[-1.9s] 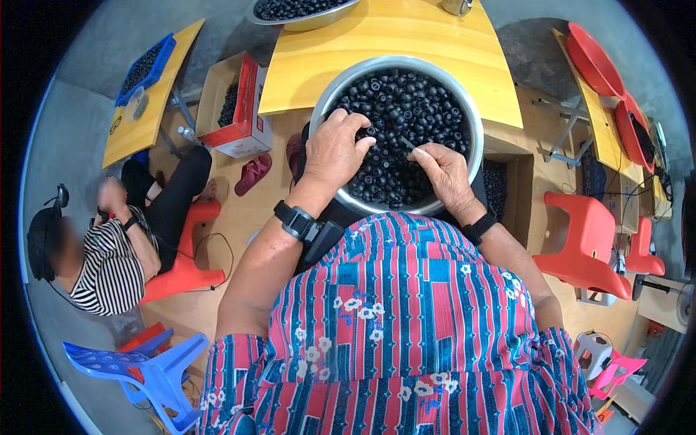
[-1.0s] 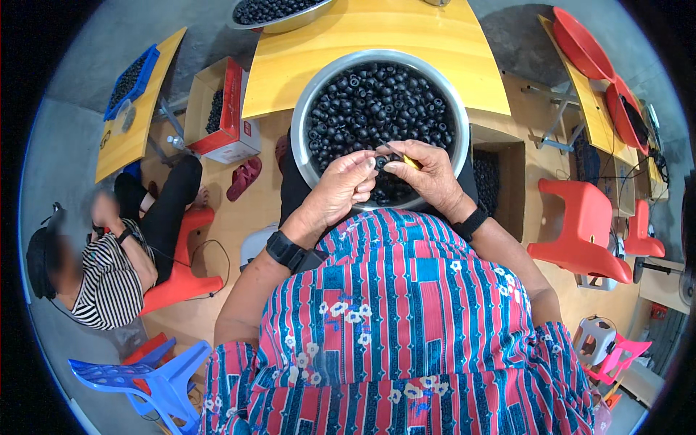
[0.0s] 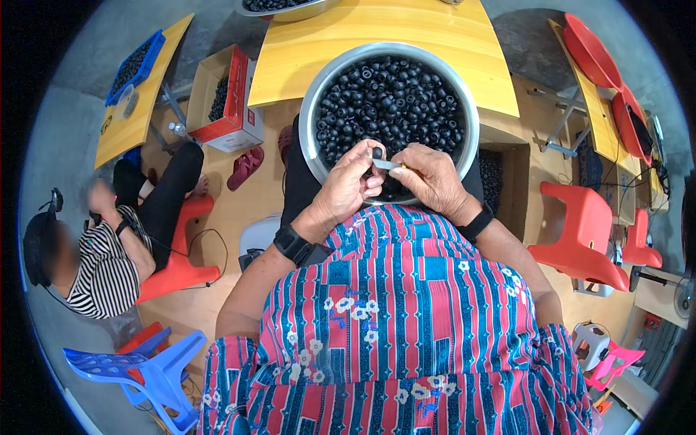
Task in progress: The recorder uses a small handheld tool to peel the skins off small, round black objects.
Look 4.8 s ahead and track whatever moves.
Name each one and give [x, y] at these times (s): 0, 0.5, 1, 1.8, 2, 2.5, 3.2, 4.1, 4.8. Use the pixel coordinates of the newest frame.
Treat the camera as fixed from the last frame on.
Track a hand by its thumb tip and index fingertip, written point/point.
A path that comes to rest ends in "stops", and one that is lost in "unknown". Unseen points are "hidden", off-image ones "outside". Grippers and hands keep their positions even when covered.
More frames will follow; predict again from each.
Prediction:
small yellow-handled knife: [397, 166] [398, 164] [398, 164] [402, 145] [403, 148] [410, 164] [425, 149] [424, 146] [416, 152]
small round black nut: hidden hidden hidden hidden hidden hidden hidden [360, 138] [386, 150]
left hand: [370, 150]/[381, 155] [374, 151]/[385, 159] [375, 153]/[388, 159] [371, 151]/[383, 158] [372, 151]/[384, 158] [379, 156]/[398, 154] [358, 145]/[374, 148] [362, 144]/[362, 131] [384, 157]/[382, 146]
right hand: [395, 172]/[398, 165] [395, 172]/[397, 164] [395, 170]/[398, 164] [404, 149]/[407, 153] [404, 152]/[401, 147] [394, 168]/[388, 149] [402, 154]/[407, 146] [405, 148]/[406, 143] [397, 159]/[399, 152]

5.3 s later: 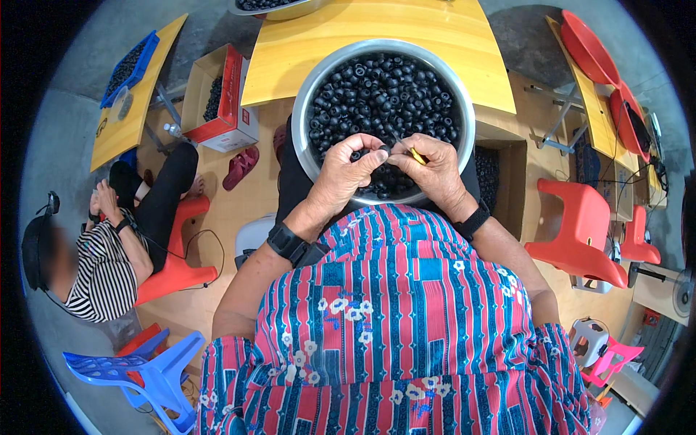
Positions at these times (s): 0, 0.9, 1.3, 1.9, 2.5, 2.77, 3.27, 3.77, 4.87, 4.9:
small yellow-handled knife: [412, 152] [411, 149] [394, 160] [393, 159] [394, 160] [393, 158] [402, 137] [394, 158] [408, 133] [408, 134]
left hand: [384, 154]/[383, 150] [369, 146]/[381, 151] [365, 148]/[378, 152] [365, 150]/[378, 151] [365, 150]/[377, 152] [365, 150]/[377, 152] [370, 152]/[381, 159] [365, 149]/[378, 153] [370, 154]/[382, 158] [371, 155]/[383, 159]
right hand: [393, 161]/[394, 149] [397, 158]/[400, 141] [388, 167]/[393, 161] [387, 167]/[391, 160] [389, 166]/[391, 158] [388, 166]/[392, 158] [403, 143]/[405, 144] [391, 166]/[393, 159] [402, 147]/[405, 147] [406, 142]/[409, 143]

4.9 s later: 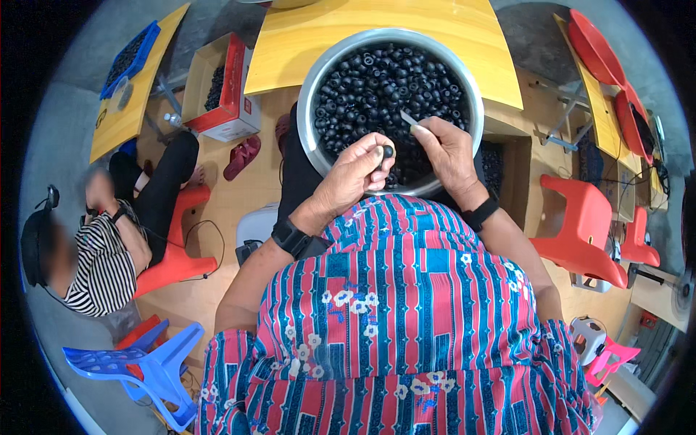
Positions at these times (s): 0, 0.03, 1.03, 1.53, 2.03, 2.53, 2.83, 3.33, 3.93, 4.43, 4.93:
small yellow-handled knife: [416, 125] [417, 125] [409, 152] [420, 133] [421, 134] [422, 132] [419, 137] [425, 139] [421, 142] [418, 145] [405, 152]
small round black nut: hidden hidden hidden hidden hidden [373, 120] [396, 135] [399, 139] [399, 146] [396, 146] [383, 139]
left hand: [379, 145]/[390, 149] [380, 146]/[392, 150] [375, 146]/[390, 146] [368, 126]/[370, 118] [368, 122]/[369, 105] [373, 126]/[365, 110] [395, 142]/[391, 123] [392, 140]/[389, 126] [389, 140]/[399, 146] [385, 141]/[396, 145] [373, 135]/[385, 141]
right hand: [410, 138]/[413, 138] [415, 134]/[417, 135] [395, 163]/[390, 137] [406, 141]/[408, 125] [407, 140]/[407, 126] [408, 140]/[407, 126] [404, 142]/[404, 135] [404, 146]/[409, 138] [400, 155]/[407, 138] [398, 158]/[401, 137] [398, 159]/[402, 151]

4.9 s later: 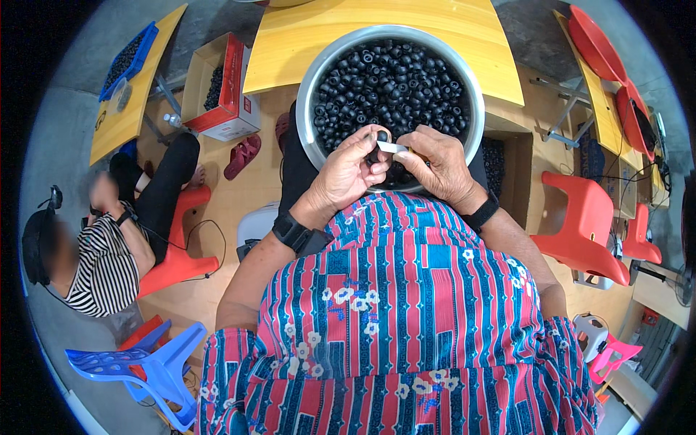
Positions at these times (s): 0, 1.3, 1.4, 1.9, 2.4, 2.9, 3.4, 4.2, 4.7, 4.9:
small yellow-handled knife: [403, 149] [405, 129] [406, 130] [415, 143] [405, 147] [403, 146] [396, 137] [407, 126] [413, 120] [414, 120]
left hand: [371, 133]/[384, 139] [376, 136]/[387, 140] [377, 136]/[388, 140] [379, 133]/[391, 138] [373, 133]/[385, 136] [373, 135]/[384, 138] [388, 136]/[391, 142] [449, 125]/[458, 119] [363, 155]/[371, 134] [371, 150]/[378, 131]
right hand: [397, 156]/[401, 148] [407, 136]/[407, 135] [405, 137]/[405, 135] [395, 150]/[396, 130] [395, 155]/[400, 146] [395, 153]/[401, 147] [391, 138]/[401, 144] [389, 136]/[393, 137] [414, 126]/[413, 129] [415, 126]/[414, 130]

